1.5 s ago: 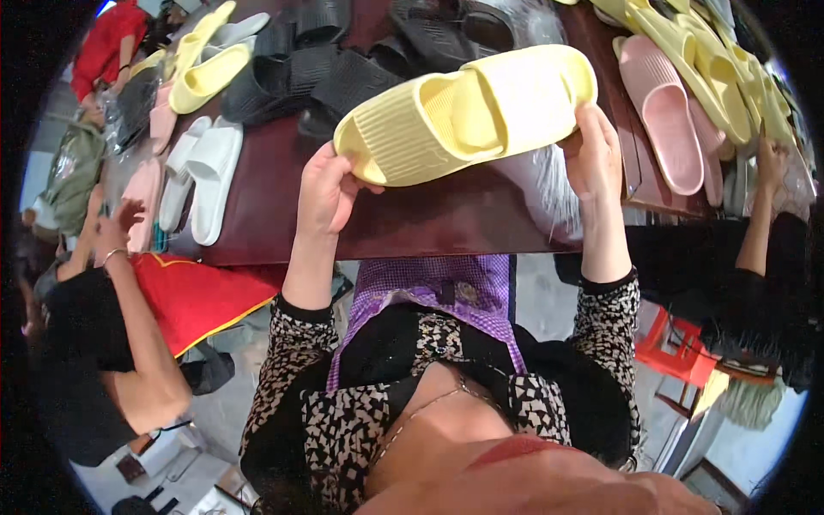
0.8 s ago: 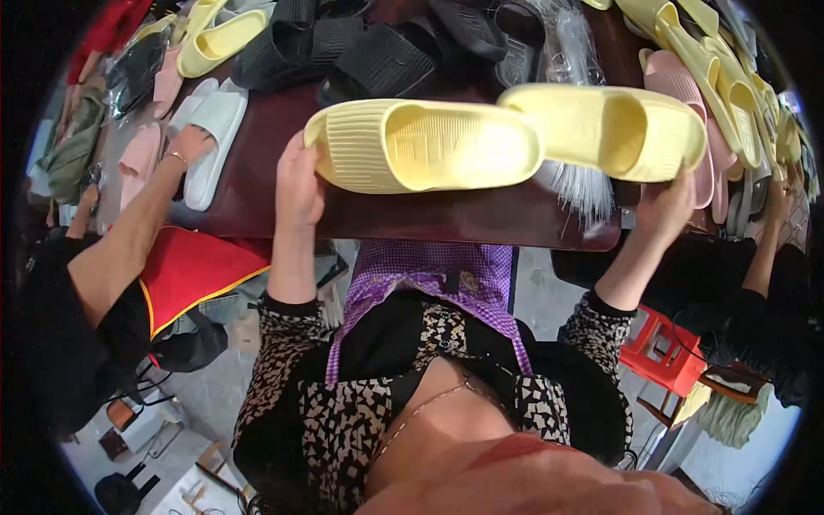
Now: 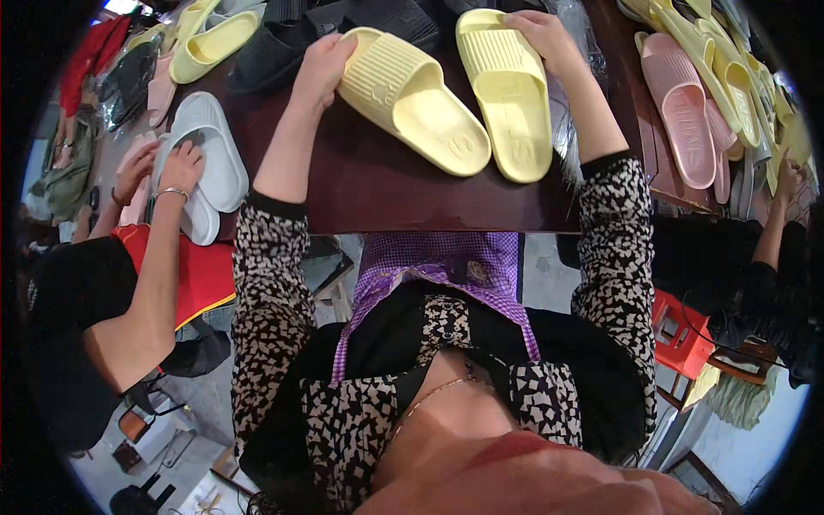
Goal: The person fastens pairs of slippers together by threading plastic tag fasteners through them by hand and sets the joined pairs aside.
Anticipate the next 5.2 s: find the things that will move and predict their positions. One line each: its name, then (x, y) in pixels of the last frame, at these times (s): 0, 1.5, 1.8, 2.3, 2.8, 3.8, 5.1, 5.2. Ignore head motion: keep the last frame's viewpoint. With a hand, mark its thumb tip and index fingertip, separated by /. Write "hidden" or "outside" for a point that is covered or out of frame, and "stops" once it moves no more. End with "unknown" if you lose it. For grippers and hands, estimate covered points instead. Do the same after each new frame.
yellow slipper: (412, 103) (392, 113) stops
yellow slipper: (506, 95) (455, 72) stops
clear plastic tag fastener: hidden hidden hidden hidden hidden (538, 113) (333, 147) (326, 127)
left hand: (356, 36)/(363, 42) (431, 86)/(432, 63) (455, 112)/(458, 87) (463, 123)/(467, 100) (473, 125)/(477, 103) (528, 113)/(528, 107) (312, 123)/(315, 119) (327, 117)/(330, 115)
right hand: (505, 19)/(502, 22) (560, 106)/(555, 93) (555, 73)/(557, 69) (558, 85)/(565, 89) (561, 83)/(567, 88) (548, 99)/(549, 112) (561, 83)/(567, 83) (554, 78)/(561, 75)

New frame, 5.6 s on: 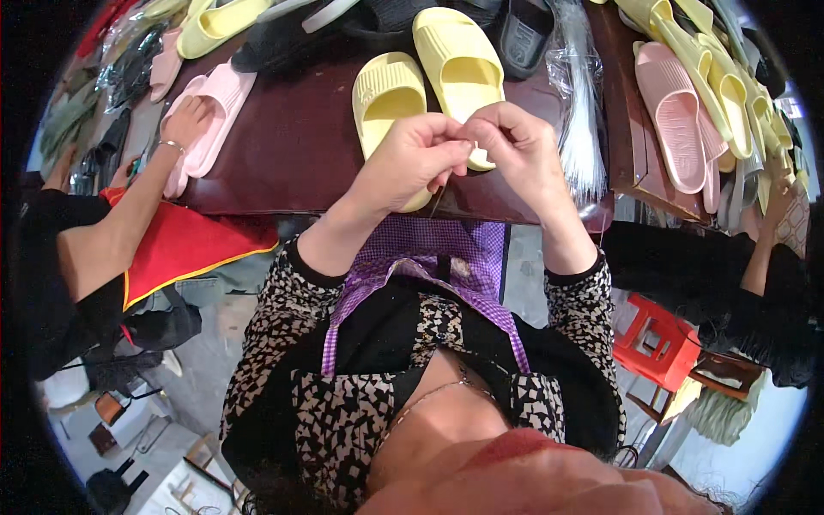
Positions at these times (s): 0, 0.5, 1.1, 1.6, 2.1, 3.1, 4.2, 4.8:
yellow slipper: (390, 118) (390, 118) (390, 118) (390, 118) (390, 118) (429, 136) (445, 171) (445, 171)
yellow slipper: (463, 80) (463, 80) (463, 80) (463, 80) (463, 80) (512, 124) (520, 179) (520, 179)
clear plastic tag fastener: (463, 144) (476, 149) (485, 197) (464, 118) (471, 99) (472, 59) stops
left hand: (467, 145)/(471, 144) (474, 157)/(478, 159) (444, 218)/(446, 212) (435, 135)/(436, 130) (439, 124)/(443, 120) (464, 121)/(469, 111) (456, 55)/(464, 58) (464, 56)/(469, 58)
right hand: (476, 127)/(473, 121) (493, 117)/(487, 125) (510, 131)/(518, 132) (500, 85)/(507, 87) (511, 15)/(518, 22) (463, 26)/(459, 29) (482, 71)/(485, 65) (481, 73)/(483, 67)

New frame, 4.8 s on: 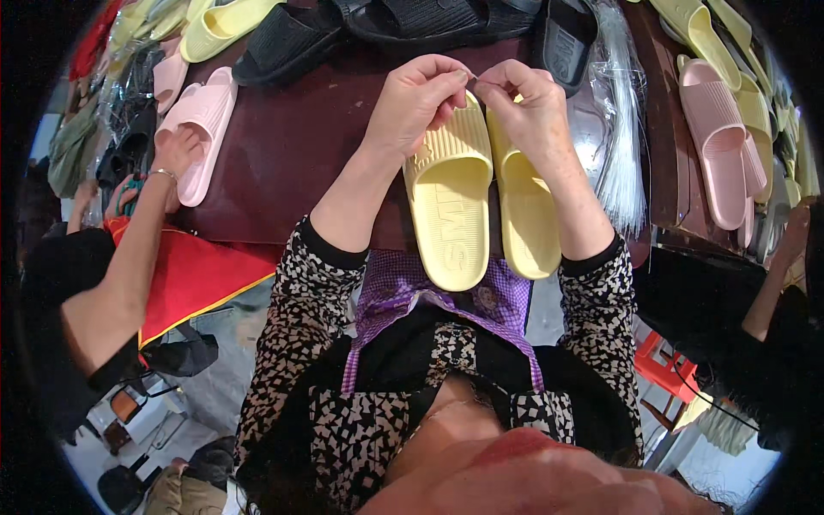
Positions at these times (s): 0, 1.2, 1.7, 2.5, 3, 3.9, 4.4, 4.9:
yellow slipper: (451, 191) (448, 179) (665, 120) (651, 36) stops
yellow slipper: (525, 196) (523, 164) (708, 145) hidden hidden hidden hidden hidden
black slipper: (412, 18) (412, 18) (412, 18) (412, 18) (409, 43) (414, 96) (440, 91) (444, 68)
black slipper: (489, 15) (489, 15) (489, 15) (489, 15) (469, 34) (490, 88) (518, 99) (535, 88)
left hand: (462, 73)/(468, 75) (411, 68)/(413, 56) (404, 67)/(404, 57) (403, 69)/(397, 63) (371, 55)/(371, 63) (353, 122)/(361, 120) (379, 107)/(387, 108) (377, 76)/(387, 78)
right hand: (481, 89)/(483, 83) (485, 180)/(487, 160) (715, 89)/(707, 89) (626, 152)/(629, 138) (665, 169)/(651, 158) (552, 108)/(544, 117) (577, 101)/(574, 115) (596, 98)/(591, 110)

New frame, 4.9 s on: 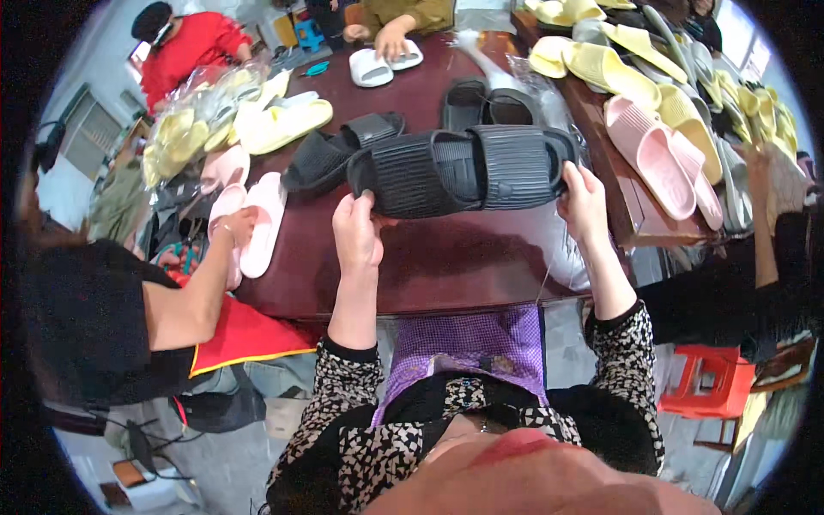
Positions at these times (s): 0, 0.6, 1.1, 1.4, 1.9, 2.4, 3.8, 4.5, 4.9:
black slipper: (422, 175) (427, 173) (428, 192) (390, 197) (412, 229) (409, 213) stops
black slipper: (512, 166) (520, 168) (534, 188) (562, 196) (498, 214) (485, 213) stops
clear plastic tag fastener: hidden hidden hidden hidden hidden hidden (455, 236) (458, 273) (459, 248)
left hand: (368, 190)/(376, 190) (362, 187)/(369, 187) (345, 196)/(350, 192) (307, 185)/(314, 180) (379, 151)/(389, 160) (405, 137)/(404, 131) (438, 249)/(437, 242) (428, 278)/(425, 272) (436, 257)/(435, 254)
right hand: (568, 164)/(565, 178) (571, 168)/(563, 181) (591, 190)/(586, 195) (633, 180)/(627, 187) (509, 131)/(512, 140) (490, 100)/(486, 117) (483, 231)/(469, 225) (505, 268)/(495, 260) (491, 224)/(483, 216)

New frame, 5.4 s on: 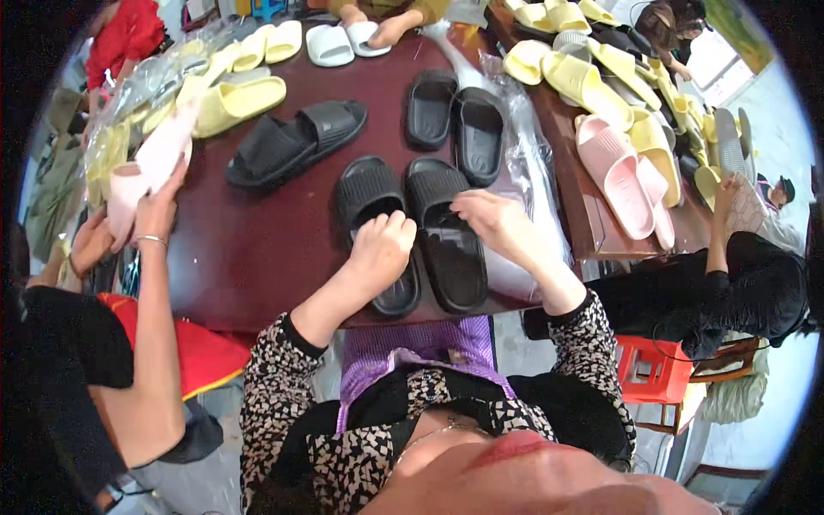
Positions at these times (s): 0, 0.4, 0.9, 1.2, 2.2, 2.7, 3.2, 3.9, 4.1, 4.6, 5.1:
black slipper: (377, 229) (377, 229) (377, 229) (377, 229) (406, 259) (406, 263) (404, 258) (404, 283) stops
clear plastic tag fastener: (435, 230) (445, 233) (455, 231) (449, 213) (425, 170) (423, 170) (423, 160) (419, 156) (419, 149) (410, 160) (412, 164)
left hand: (404, 239)/(404, 237) (419, 251)/(418, 250) (429, 250)/(429, 248) (423, 243)/(427, 236) (429, 253)/(434, 244) (422, 251)/(428, 242) (418, 243)/(423, 234) (423, 166)/(420, 161) (415, 163)/(418, 161) (400, 160)/(403, 160) (402, 161)/(405, 159)
right hand: (468, 214)/(460, 203) (470, 172)/(483, 172) (469, 167)/(476, 164) (469, 142)/(469, 145) (435, 174)/(432, 174) (435, 170)/(432, 170) (436, 162)/(434, 157) (427, 153)/(424, 154) (430, 149)/(428, 148) (424, 172)/(424, 169) (424, 174)/(425, 169)

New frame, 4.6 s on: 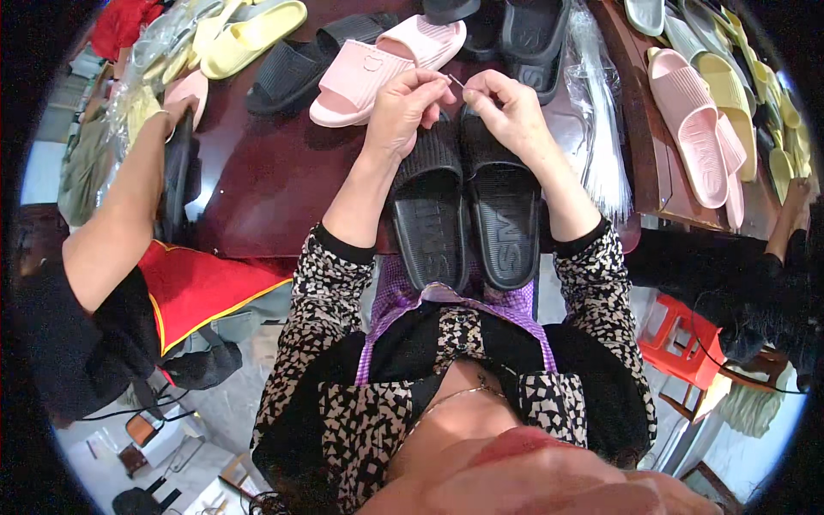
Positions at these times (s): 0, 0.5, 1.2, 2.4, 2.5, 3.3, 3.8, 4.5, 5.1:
black slipper: (430, 206) (430, 206) (430, 206) (430, 206) (437, 205) (552, 135) (677, 34) (692, 32) (692, 32)
black slipper: (502, 201) (502, 201) (502, 201) (520, 193) (518, 190) (629, 106) (726, 47) (763, 98) (744, 93)
clear plastic tag fastener: (457, 82) (458, 86) (440, 103) (439, 101) (439, 100) hidden hidden hidden hidden
left hand: (443, 82)/(447, 82) (445, 83)/(448, 81) (430, 98)/(432, 100) (408, 74)/(413, 67) (403, 72)/(408, 64) (379, 69)/(381, 61) (380, 79)/(381, 71) (363, 75)/(365, 68) (321, 102)/(326, 107)
right hand: (469, 96)/(470, 92) (468, 97)/(470, 93) (455, 110)/(453, 111) (481, 202)/(482, 188) (468, 212)/(472, 198) (595, 108)/(598, 104) (701, 9)/(701, 9) (733, 65)/(733, 59) (571, 104)/(560, 89)

